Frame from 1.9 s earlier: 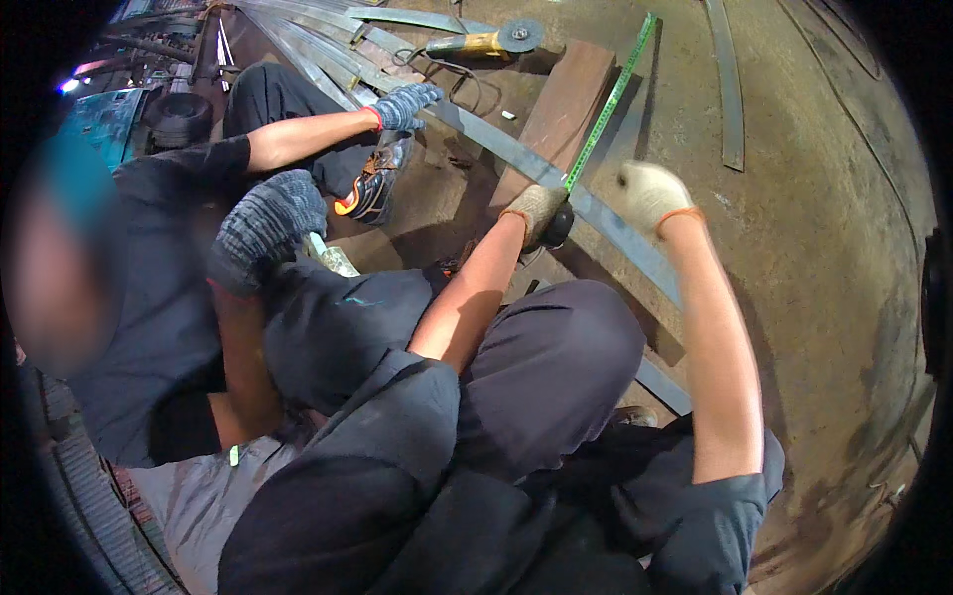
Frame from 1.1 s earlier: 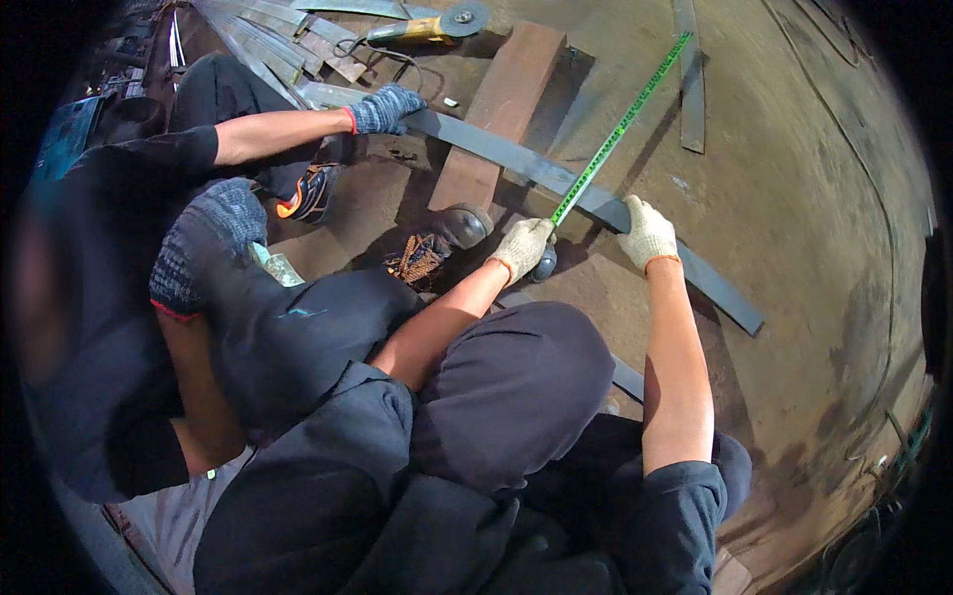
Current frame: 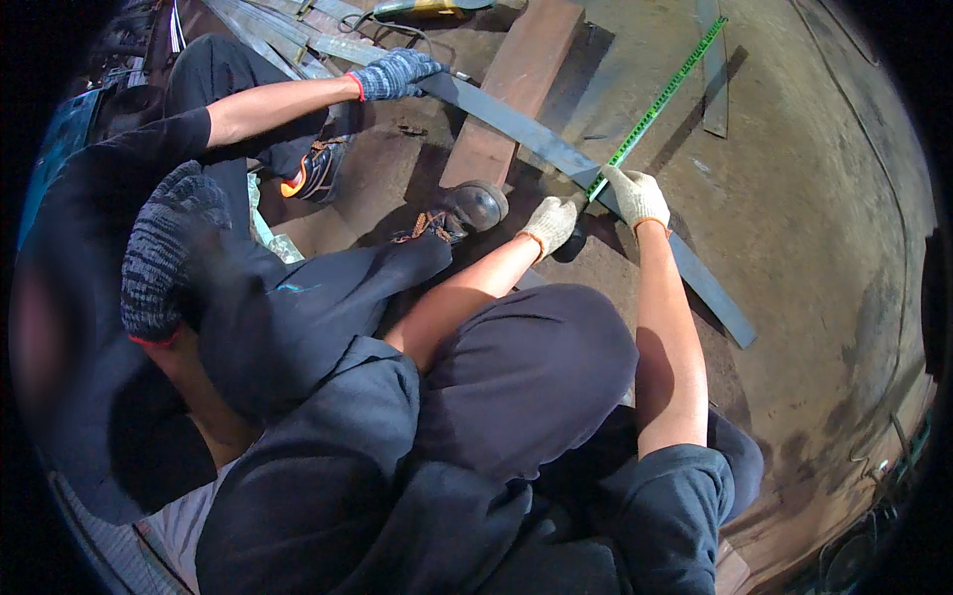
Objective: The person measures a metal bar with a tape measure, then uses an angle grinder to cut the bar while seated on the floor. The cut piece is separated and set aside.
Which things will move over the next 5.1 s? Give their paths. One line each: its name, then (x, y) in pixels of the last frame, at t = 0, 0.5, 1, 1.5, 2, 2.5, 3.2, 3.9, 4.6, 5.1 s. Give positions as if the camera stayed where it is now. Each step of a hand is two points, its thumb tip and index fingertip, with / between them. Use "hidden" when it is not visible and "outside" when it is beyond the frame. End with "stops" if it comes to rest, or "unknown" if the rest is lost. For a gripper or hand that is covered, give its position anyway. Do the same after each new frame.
tape measure with green blade: (570, 241) (570, 242) (571, 243) (572, 243) (573, 242) (618, 245) (666, 189) hidden hidden hidden
yellow angle grinder: (432, 4) (432, 4) (432, 4) (432, 4) (432, 4) (432, 4) (432, 4) (462, 4) (474, 6) hidden
long flat metal bar: (539, 140) (539, 140) (540, 140) (540, 141) (540, 146) (489, 126) stops
left hand: (579, 196)/(569, 215) (586, 195)/(574, 216) (585, 195)/(574, 216) (584, 196)/(573, 217) (587, 198)/(577, 215) (655, 217)/(637, 198) (641, 103)/(638, 87) (442, 28)/(438, 7) (466, 19)/outside unknown
right hand: (604, 168)/(614, 179) (607, 166)/(619, 179) (607, 162)/(617, 177) (607, 163)/(617, 177) (615, 161)/(625, 173) (669, 208)/(656, 205) (686, 162)/(668, 151) (684, 435)/(689, 427) (633, 464)/(640, 458) (790, 359)/(801, 342)

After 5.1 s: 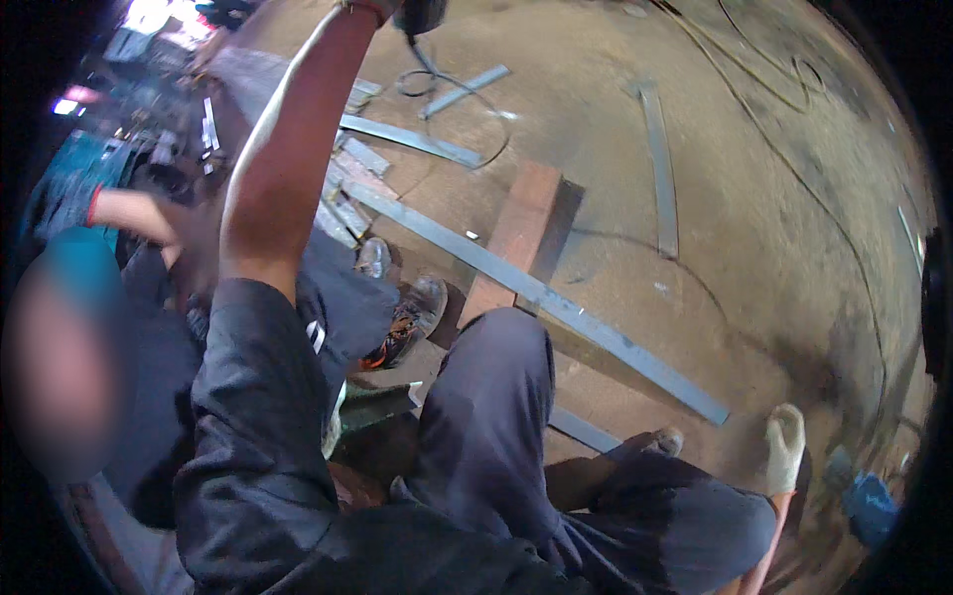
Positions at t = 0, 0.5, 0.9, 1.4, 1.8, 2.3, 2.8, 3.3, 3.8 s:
yellow angle grinder: (420, 12) (519, 14) (595, 354) (567, 322) (559, 323) (613, 363) (621, 373) (631, 377) (629, 362)
left hand: outside (485, 105)/(489, 47) (591, 380)/(583, 312) (591, 347)/(590, 312) (591, 340)/(588, 320) (649, 381)/(656, 354) (668, 390)/(671, 365) (676, 405)/(678, 368) (667, 378)/(652, 358)
right hand: (773, 427)/(781, 409) (679, 246)/(627, 107) (590, 304)/(556, 284) (596, 260)/(565, 265) (601, 269)/(578, 267) (651, 335)/(635, 310) (669, 342)/(666, 331) (678, 352)/(680, 340) (633, 429)/(667, 379)

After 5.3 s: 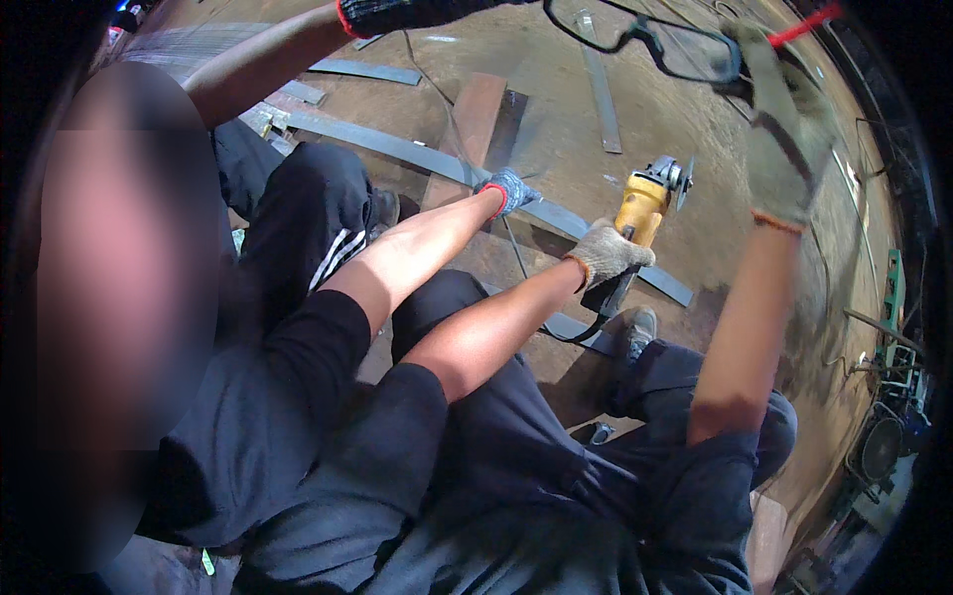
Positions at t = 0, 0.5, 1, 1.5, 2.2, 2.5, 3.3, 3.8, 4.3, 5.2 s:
yellow angle grinder: (636, 226) (628, 225) (605, 231) (606, 231) (604, 226) (607, 215) (620, 203) (669, 242) (611, 202) (477, 228)
long flat metal bar: (459, 171) (459, 171) (459, 171) (459, 171) (459, 171) (459, 171) (459, 171) (459, 171) (459, 171) (506, 211)
left hand: (649, 260)/(636, 248) (639, 259)/(630, 249) (613, 275)/(600, 266) (617, 266)/(604, 258) (617, 265)/(603, 253) (619, 248)/(602, 240) (593, 204)/(656, 221) (665, 254)/(687, 270) (625, 225)/(621, 236) (493, 250)/(479, 243)
right hand: (744, 40)/(732, 29) (876, 313)/(866, 292) (770, 459)/(818, 402) (795, 410)/(822, 358) (828, 511)/(849, 465) (832, 429)/(836, 375) (663, 195)/(632, 203) (708, 225)/(669, 212) (668, 197)/(631, 203) (611, 264)/(617, 239)

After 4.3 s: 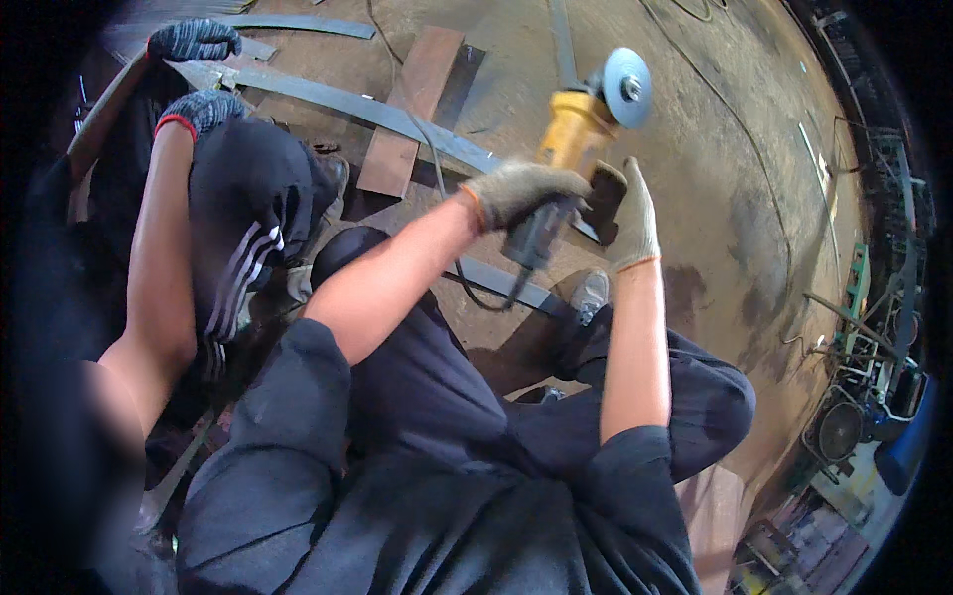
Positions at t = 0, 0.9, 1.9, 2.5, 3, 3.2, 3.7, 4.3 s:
yellow angle grinder: (567, 158) (425, 184) (435, 181) (434, 181) (433, 182) (432, 181) (434, 181) (433, 189)
long flat metal bar: (417, 129) (462, 167) (474, 169) stops
left hand: (581, 183)/(576, 195) (440, 207)/(427, 199) (451, 209)/(434, 193) (450, 208)/(431, 192) (450, 208)/(430, 193) (448, 208)/(431, 192) (449, 208)/(435, 190) (448, 217)/(433, 196)
right hand: (630, 158)/(590, 162) (565, 225)/(573, 201) stops

